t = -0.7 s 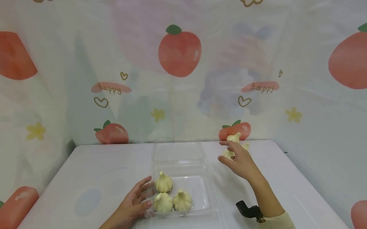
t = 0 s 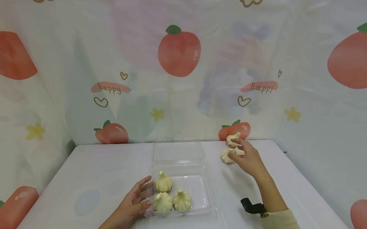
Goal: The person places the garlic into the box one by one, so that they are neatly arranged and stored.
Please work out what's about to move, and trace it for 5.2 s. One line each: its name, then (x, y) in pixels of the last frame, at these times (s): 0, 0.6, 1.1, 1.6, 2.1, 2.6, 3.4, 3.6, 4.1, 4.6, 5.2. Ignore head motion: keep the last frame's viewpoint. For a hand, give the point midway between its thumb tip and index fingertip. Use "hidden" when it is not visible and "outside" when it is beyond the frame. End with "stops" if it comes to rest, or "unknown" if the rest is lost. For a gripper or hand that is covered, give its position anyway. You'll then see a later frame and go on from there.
white garlic bulb: (228, 156) (228, 156) (228, 156) (227, 157) (222, 160) (221, 164) (221, 163) (222, 162) (219, 158) (216, 158) (209, 162)
right hand: (236, 146) (237, 149) (236, 150) (234, 152) (229, 158) (226, 162) (227, 160) (227, 158) (225, 156) (221, 157) (214, 160)

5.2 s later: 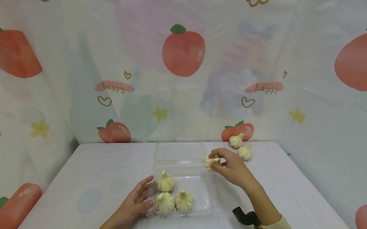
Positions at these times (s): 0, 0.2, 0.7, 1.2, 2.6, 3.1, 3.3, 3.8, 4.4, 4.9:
white garlic bulb: (212, 163) (209, 164) (201, 170) (194, 178) (185, 180) stops
right hand: (217, 161) (214, 162) (206, 170) (198, 178) (190, 178) (198, 168) (203, 163) (215, 156) (228, 150) (238, 147)

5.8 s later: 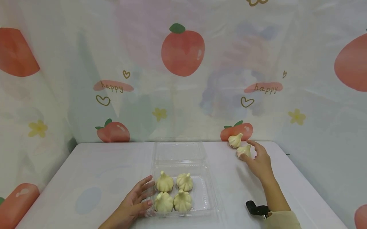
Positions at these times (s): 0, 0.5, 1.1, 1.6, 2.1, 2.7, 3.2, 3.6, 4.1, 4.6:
white garlic bulb: (244, 152) (243, 152) (234, 157) (225, 164) (222, 161) (216, 159) (210, 162) (204, 167) (201, 172) (197, 178)
right hand: (250, 147) (251, 148) (243, 156) (230, 161) (227, 159) (222, 158) (215, 161) (208, 166) (204, 172) (200, 178)

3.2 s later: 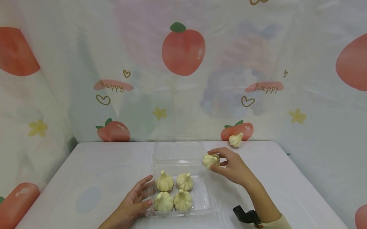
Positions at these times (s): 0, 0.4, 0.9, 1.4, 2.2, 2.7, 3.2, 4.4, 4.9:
white garlic bulb: (210, 162) (204, 167) (201, 172) (197, 178) stops
right hand: (215, 160) (208, 166) (205, 172) (200, 178) (202, 176) (206, 170) (212, 164) (225, 157) (229, 155)

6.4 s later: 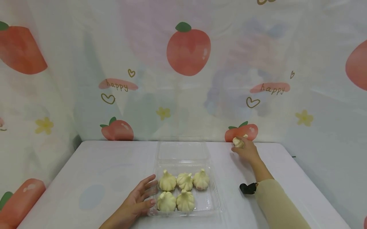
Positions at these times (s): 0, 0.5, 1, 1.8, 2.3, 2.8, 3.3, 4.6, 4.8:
white garlic bulb: (239, 142) (240, 144) (239, 146) (231, 150) (225, 151) (220, 155) (215, 161) (208, 183) (207, 185)
right hand: (241, 142) (243, 144) (242, 146) (235, 152) (230, 154) (226, 159) (221, 165) (214, 187) (214, 190)

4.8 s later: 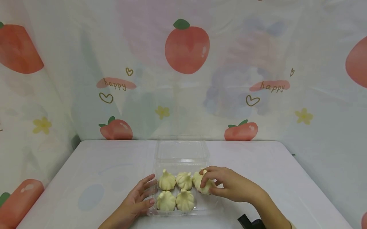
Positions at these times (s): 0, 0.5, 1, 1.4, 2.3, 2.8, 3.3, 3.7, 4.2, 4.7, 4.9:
white garlic bulb: (206, 184) (202, 192) (203, 198) stops
right hand: (213, 189) (210, 196) (211, 200) (209, 190) (218, 161) (220, 158) (219, 153) (213, 152) (214, 150) (215, 147) (215, 147)

